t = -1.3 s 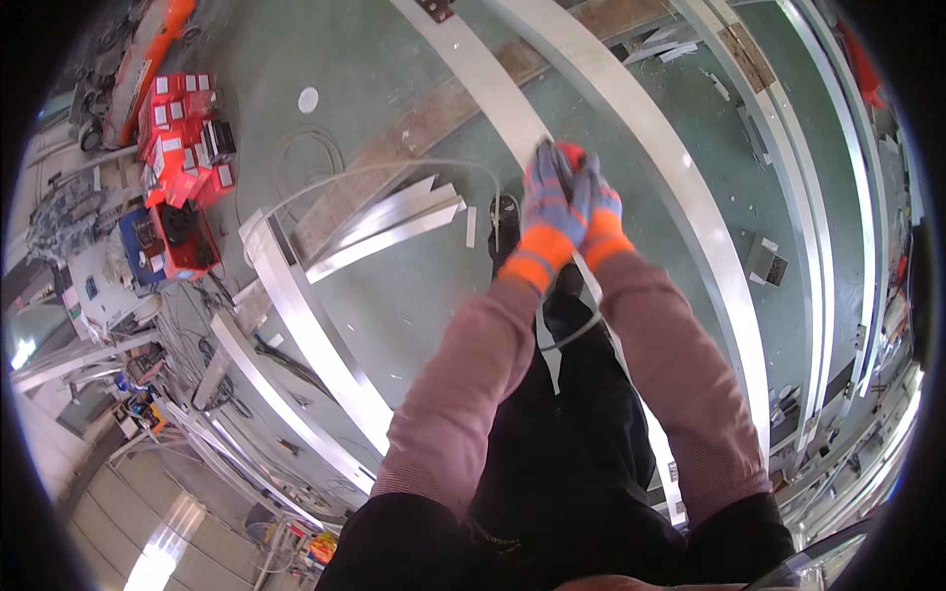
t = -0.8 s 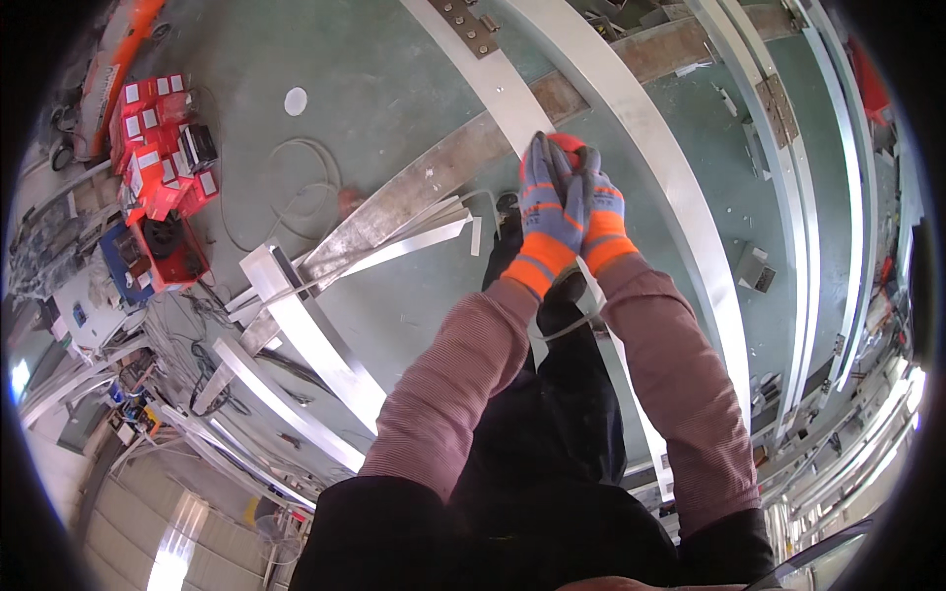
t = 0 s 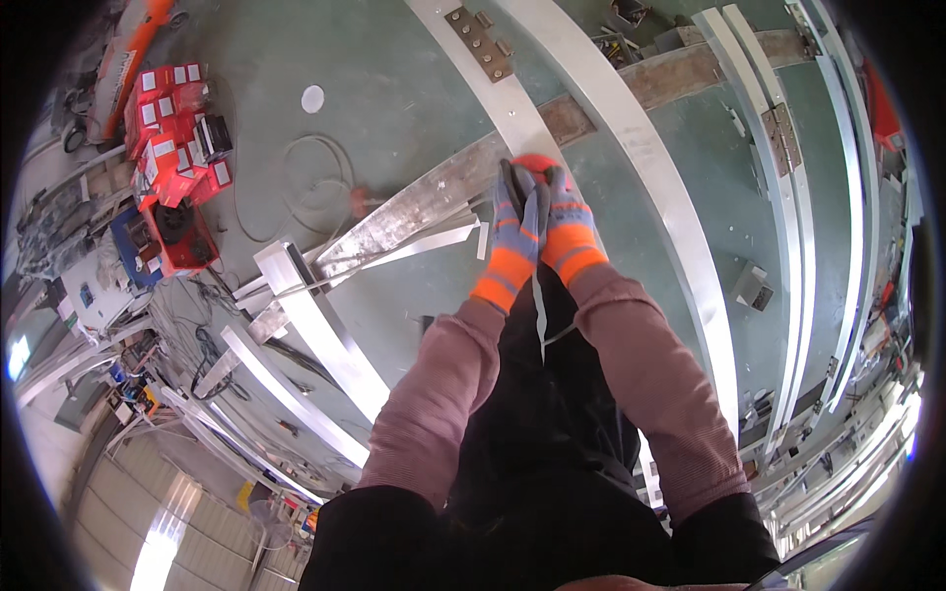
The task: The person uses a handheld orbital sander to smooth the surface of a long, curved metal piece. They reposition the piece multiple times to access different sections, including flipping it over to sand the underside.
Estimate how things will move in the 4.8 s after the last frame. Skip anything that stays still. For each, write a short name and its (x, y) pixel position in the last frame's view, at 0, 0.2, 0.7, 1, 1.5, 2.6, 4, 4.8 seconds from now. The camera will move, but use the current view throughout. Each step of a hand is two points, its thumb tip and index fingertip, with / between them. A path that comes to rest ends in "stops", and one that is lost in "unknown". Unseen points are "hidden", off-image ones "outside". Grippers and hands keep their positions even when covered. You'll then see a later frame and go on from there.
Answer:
red orbital sander: (532, 177) (550, 195) (563, 184) (495, 139) outside outside (419, 67) (547, 205)
left hand: (530, 189)/(495, 161) (570, 215)/(532, 181) (585, 206)/(559, 169) (516, 148)/(490, 127) outside outside (433, 65)/(414, 57) (564, 230)/(558, 213)
right hand: (510, 198)/(524, 162) (544, 238)/(568, 180) (645, 115)/(660, 89) (601, 70)/(623, 62) (604, 84)/(619, 77) (602, 82)/(616, 79) (594, 76)/(617, 73) (629, 83)/(641, 69)

